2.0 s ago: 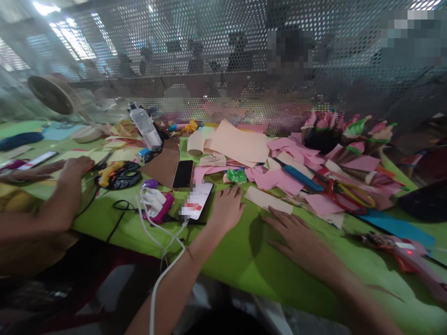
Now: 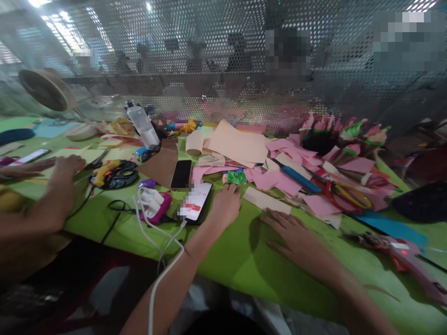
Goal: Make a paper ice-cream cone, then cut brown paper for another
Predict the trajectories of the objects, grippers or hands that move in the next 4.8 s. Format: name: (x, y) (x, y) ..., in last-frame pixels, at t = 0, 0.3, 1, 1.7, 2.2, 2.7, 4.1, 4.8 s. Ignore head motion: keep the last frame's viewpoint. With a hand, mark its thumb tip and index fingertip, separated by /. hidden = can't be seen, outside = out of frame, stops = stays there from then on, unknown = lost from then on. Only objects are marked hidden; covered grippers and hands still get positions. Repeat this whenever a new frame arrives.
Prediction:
left hand: (239, 197)/(240, 192) (239, 198)/(240, 194) (239, 203)/(237, 204) (260, 242)/(254, 216) (263, 242)/(259, 219) (261, 270)/(257, 237) outside (248, 249)/(256, 235)
right hand: (268, 238)/(259, 219) (269, 238)/(260, 219) (269, 239)/(259, 219) (273, 231)/(266, 213) (273, 229)/(266, 213) (276, 224)/(269, 212) (292, 216)/(281, 214) (287, 227)/(275, 223)

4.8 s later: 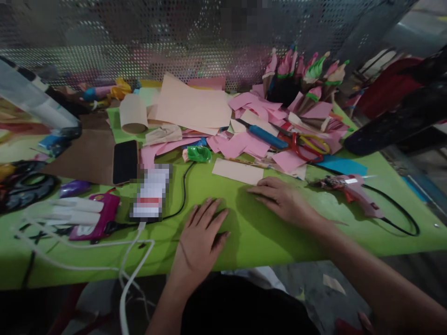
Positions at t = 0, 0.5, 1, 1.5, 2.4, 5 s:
pink paper rectangle: hidden hidden hidden hidden (228, 145) (215, 116)
right hand: (258, 195)/(247, 194) (259, 199)/(254, 206) (257, 214)/(249, 211) (264, 209)/(264, 213) (251, 158)/(240, 150) (233, 139)/(229, 123)

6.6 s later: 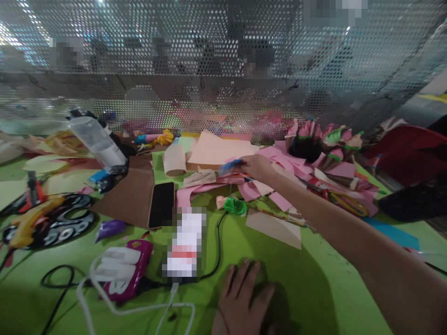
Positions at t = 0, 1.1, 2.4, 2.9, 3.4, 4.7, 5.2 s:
large brown paper sheet: (129, 197) (129, 197) (129, 197) (129, 197) (129, 197) (119, 208) (124, 187)
large peach paper sheet: (222, 151) (231, 153) (224, 159) stops
small blue paper roll: (230, 167) (227, 189) stops
left hand: (274, 320)/(271, 287) (269, 311)/(268, 284) unknown
right hand: (238, 165)/(238, 165) (267, 161)/(264, 160) (262, 181)/(253, 172) (270, 192)/(262, 179) (271, 195)/(261, 183) (126, 225)/(142, 211) (104, 213)/(108, 212)

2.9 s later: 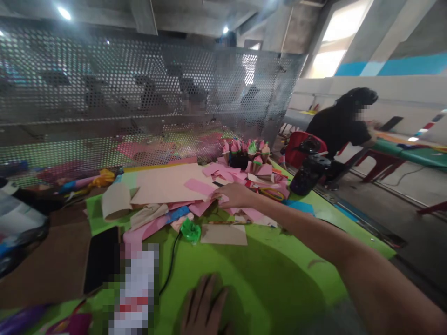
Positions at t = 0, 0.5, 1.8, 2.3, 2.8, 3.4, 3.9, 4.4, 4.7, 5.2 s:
large brown paper sheet: (49, 262) (49, 262) (29, 294) (40, 261) outside (219, 264) (240, 294) (238, 298) (240, 294) (244, 317)
left hand: (214, 313)/(224, 289) (241, 328)/(230, 294) (244, 302)/(240, 293) unknown
right hand: (220, 207)/(212, 197) (221, 209)/(212, 201) (43, 312)/(73, 282) (3, 311)/(13, 307) outside/(6, 220) (256, 252)/(253, 262) (273, 278)/(266, 289) (275, 295)/(259, 284) (275, 296)/(260, 288) (247, 227)/(239, 225)

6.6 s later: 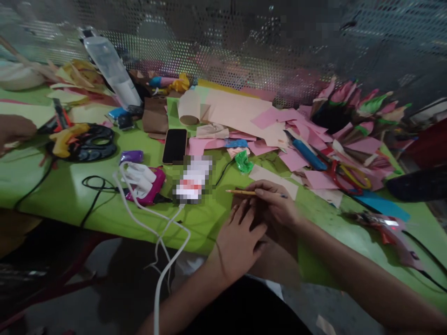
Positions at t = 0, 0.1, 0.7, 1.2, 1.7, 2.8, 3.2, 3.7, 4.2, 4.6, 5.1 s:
large brown paper sheet: (269, 237) (269, 237) (269, 237) (269, 230) (275, 223) (294, 177) (294, 176) (297, 176) (293, 176) (292, 168) (304, 170)
yellow pencil: (254, 194) (255, 199) (281, 182) (275, 174) (275, 174) hidden hidden hidden hidden hidden hidden
left hand: (265, 243)/(268, 222) (267, 244)/(268, 224) (242, 269)/(266, 246) (241, 245)/(261, 238) (247, 224)/(254, 196) (261, 180)/(252, 168) (262, 178)/(250, 170) (258, 178)/(252, 173) (267, 186)/(252, 168) (259, 181)/(248, 172) (267, 182)/(256, 174)
right hand: (254, 191)/(249, 192) (254, 192)/(252, 194) (284, 183)/(268, 176) (267, 206)/(259, 196) (267, 209)/(265, 212) (302, 173)/(299, 169) (308, 172)/(303, 169) (313, 170)/(312, 173) (308, 171)/(309, 172) (315, 173)/(306, 168) (293, 184)/(287, 185)

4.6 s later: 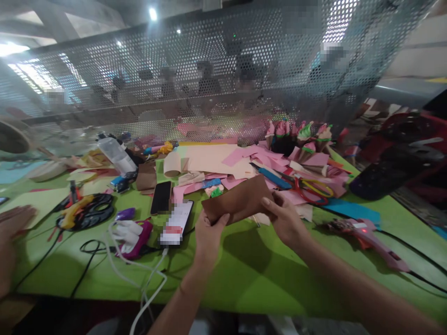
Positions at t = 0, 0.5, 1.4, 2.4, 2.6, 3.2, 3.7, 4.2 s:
large brown paper sheet: (237, 200) (243, 201) (247, 206) (246, 203) (244, 200) (241, 196) (236, 200) (237, 202)
left hand: (229, 214)/(220, 208) (233, 214)/(226, 208) (232, 215)/(226, 207) (234, 211)/(229, 212) (234, 212)/(230, 217) (216, 204)/(214, 206) (233, 209)/(240, 211) (208, 201)/(215, 197)
right hand: (260, 199)/(261, 196) (246, 213)/(248, 214) (258, 200)/(258, 197) (240, 218)/(248, 217) (246, 211)/(250, 213) (251, 208)/(259, 211) (240, 220)/(248, 226) (242, 222)/(248, 225)

